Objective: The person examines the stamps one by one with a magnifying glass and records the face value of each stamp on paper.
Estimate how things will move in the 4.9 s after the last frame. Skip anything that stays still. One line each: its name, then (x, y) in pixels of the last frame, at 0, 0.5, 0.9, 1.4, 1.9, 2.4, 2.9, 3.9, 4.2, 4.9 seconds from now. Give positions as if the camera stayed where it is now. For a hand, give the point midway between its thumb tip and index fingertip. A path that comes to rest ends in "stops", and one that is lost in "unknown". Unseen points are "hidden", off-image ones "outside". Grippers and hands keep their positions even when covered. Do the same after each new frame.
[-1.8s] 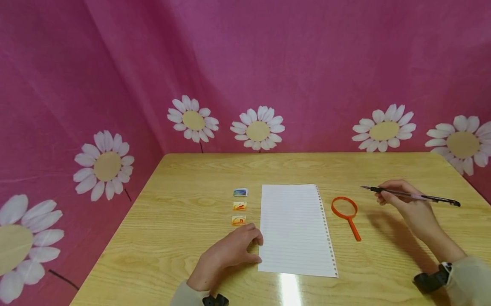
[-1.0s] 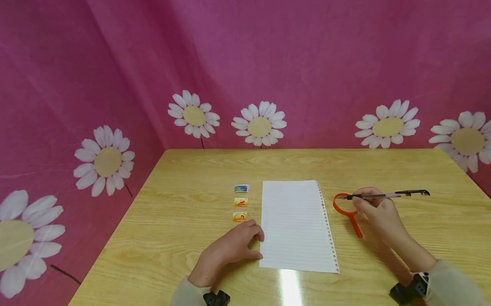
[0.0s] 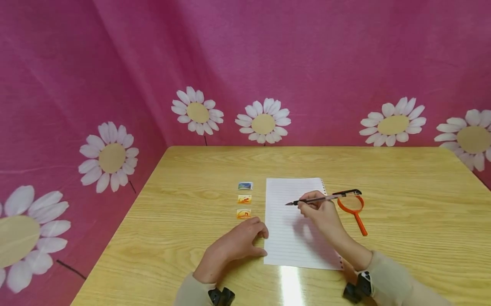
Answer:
black pen: (324, 198) (314, 197) (307, 195) (303, 193) (302, 193) (300, 195) (302, 194) (304, 193) (303, 193) (307, 192)
right hand: (300, 200) (293, 200) (289, 199) (285, 197) (285, 197) (284, 198) (286, 199) (288, 198) stops

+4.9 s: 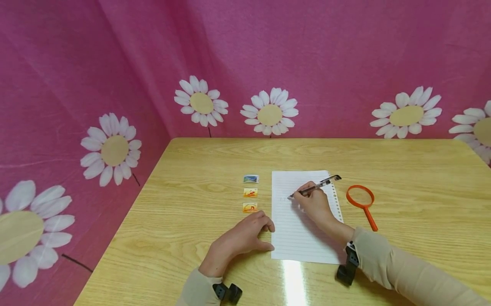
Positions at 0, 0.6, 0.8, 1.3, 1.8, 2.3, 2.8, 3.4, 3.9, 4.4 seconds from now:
black pen: (315, 187) (314, 186) (315, 187) (317, 187) (321, 188) (323, 189) (332, 190) (358, 191) (377, 191) (403, 193)
right hand: (297, 191) (298, 192) (297, 192) (299, 191) (299, 190) (301, 191) (308, 191) (329, 188) (343, 187) (366, 185)

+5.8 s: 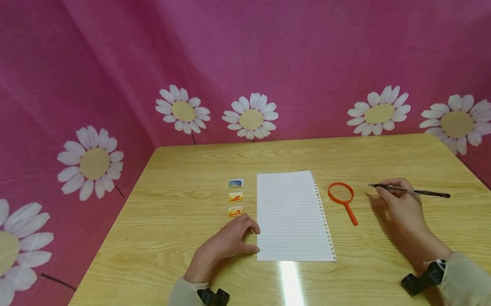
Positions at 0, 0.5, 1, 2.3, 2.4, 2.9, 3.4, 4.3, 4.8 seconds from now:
black pen: (409, 190) (404, 193) (406, 196) (377, 207) (376, 207) (378, 210) (383, 211) (376, 191) (376, 191)
right hand: (375, 183) (384, 178) (394, 175) (364, 190) (363, 191) (361, 193) (363, 191) (356, 201) (352, 206)

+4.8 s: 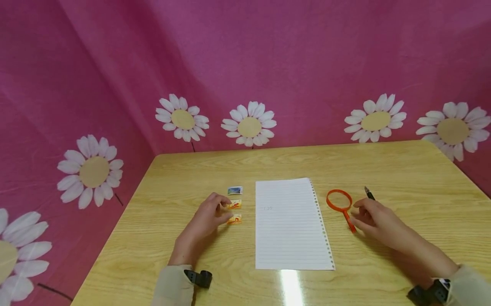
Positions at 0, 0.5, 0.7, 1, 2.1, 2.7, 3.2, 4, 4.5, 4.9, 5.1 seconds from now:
orange magnifying glass: (341, 204) (341, 204) (341, 204) (341, 204) (339, 202) (339, 202) (334, 196) (323, 196) (308, 197) (295, 200) (288, 200)
right hand: (350, 212) (347, 219) (348, 220) (348, 221) (349, 220) (354, 217) (351, 211) (342, 210) (329, 209) (318, 210) (311, 210)

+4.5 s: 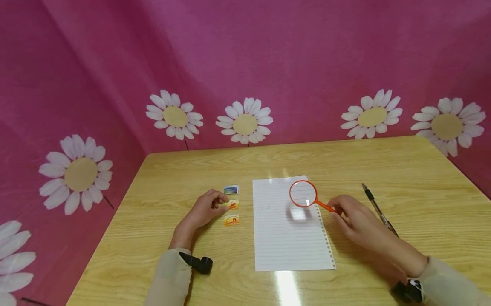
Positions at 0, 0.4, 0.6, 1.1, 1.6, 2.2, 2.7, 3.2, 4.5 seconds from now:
orange magnifying glass: (307, 196) (294, 200) (287, 200) (274, 202) (266, 202) (258, 202) (250, 204) (244, 205) (241, 206)
right hand: (329, 208) (317, 209) (311, 210) (299, 209) (291, 208) (283, 208) (276, 209) (271, 209) (267, 210)

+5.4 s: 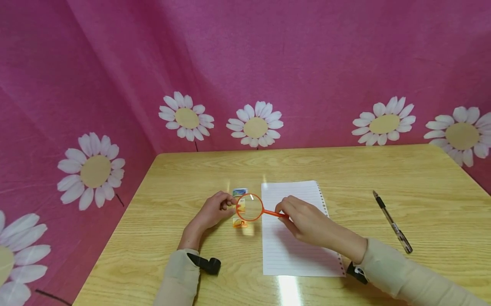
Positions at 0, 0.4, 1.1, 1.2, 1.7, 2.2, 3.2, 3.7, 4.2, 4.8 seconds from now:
orange magnifying glass: (254, 208) (258, 208) (269, 207) (270, 207) (280, 205) (291, 202) (312, 202) (326, 203) (340, 203) (351, 203)
right hand: (280, 213) (285, 213) (295, 213) (296, 213) (305, 212) (315, 210) (338, 212) (351, 214) (363, 217) (373, 217)

